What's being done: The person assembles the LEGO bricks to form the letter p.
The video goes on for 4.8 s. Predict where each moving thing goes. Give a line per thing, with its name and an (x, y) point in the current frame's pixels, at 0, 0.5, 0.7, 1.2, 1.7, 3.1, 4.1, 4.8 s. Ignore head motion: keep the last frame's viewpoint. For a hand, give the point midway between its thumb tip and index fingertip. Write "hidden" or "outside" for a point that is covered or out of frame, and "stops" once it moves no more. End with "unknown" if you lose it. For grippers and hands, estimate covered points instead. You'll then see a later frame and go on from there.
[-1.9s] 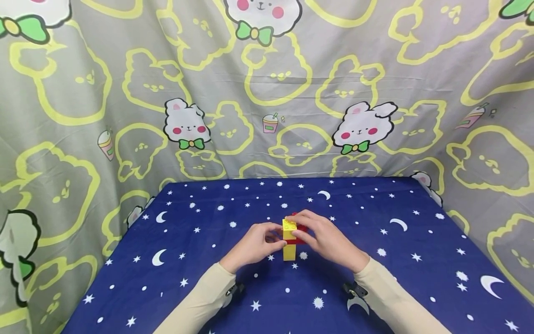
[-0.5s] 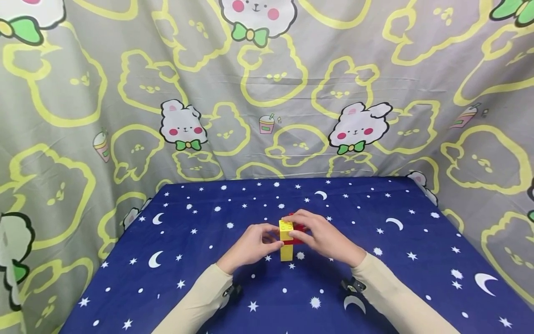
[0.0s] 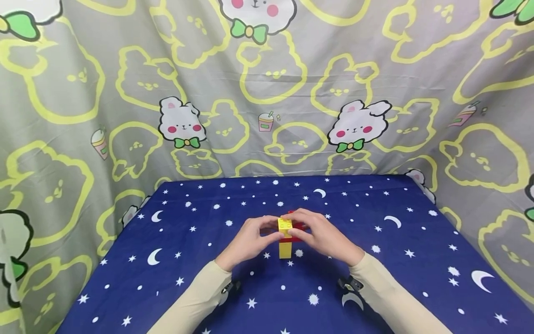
right hand: (283, 229) (293, 212) (298, 206) (301, 207) (300, 219) (308, 212) (307, 220) (306, 225)

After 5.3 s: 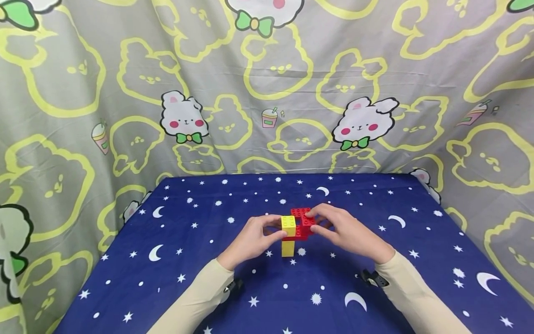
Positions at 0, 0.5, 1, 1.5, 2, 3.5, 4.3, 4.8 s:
right hand: (308, 226) (307, 223) (307, 222) (308, 222) (307, 223) (306, 206) (307, 213) (308, 216)

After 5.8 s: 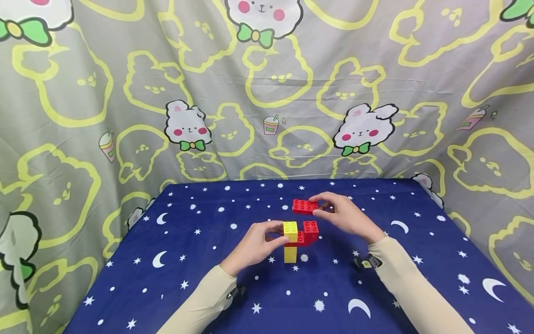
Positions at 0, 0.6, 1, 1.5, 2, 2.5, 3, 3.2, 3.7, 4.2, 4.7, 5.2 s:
flat red rectangular LEGO brick: (305, 206) (307, 212) (302, 216) (300, 222) stops
right hand: (312, 209) (313, 214) (309, 219) (307, 224) (304, 225) (302, 225) (303, 225) (303, 225) (303, 226) (309, 224) (314, 230) (313, 230)

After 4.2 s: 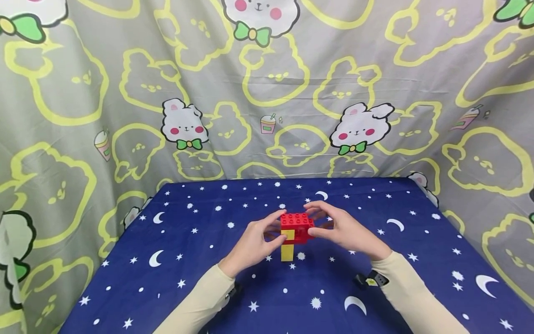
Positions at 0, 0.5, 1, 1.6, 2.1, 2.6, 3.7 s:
left hand: (288, 226) (287, 225) (284, 231) (283, 231) (281, 230) (282, 235) unknown

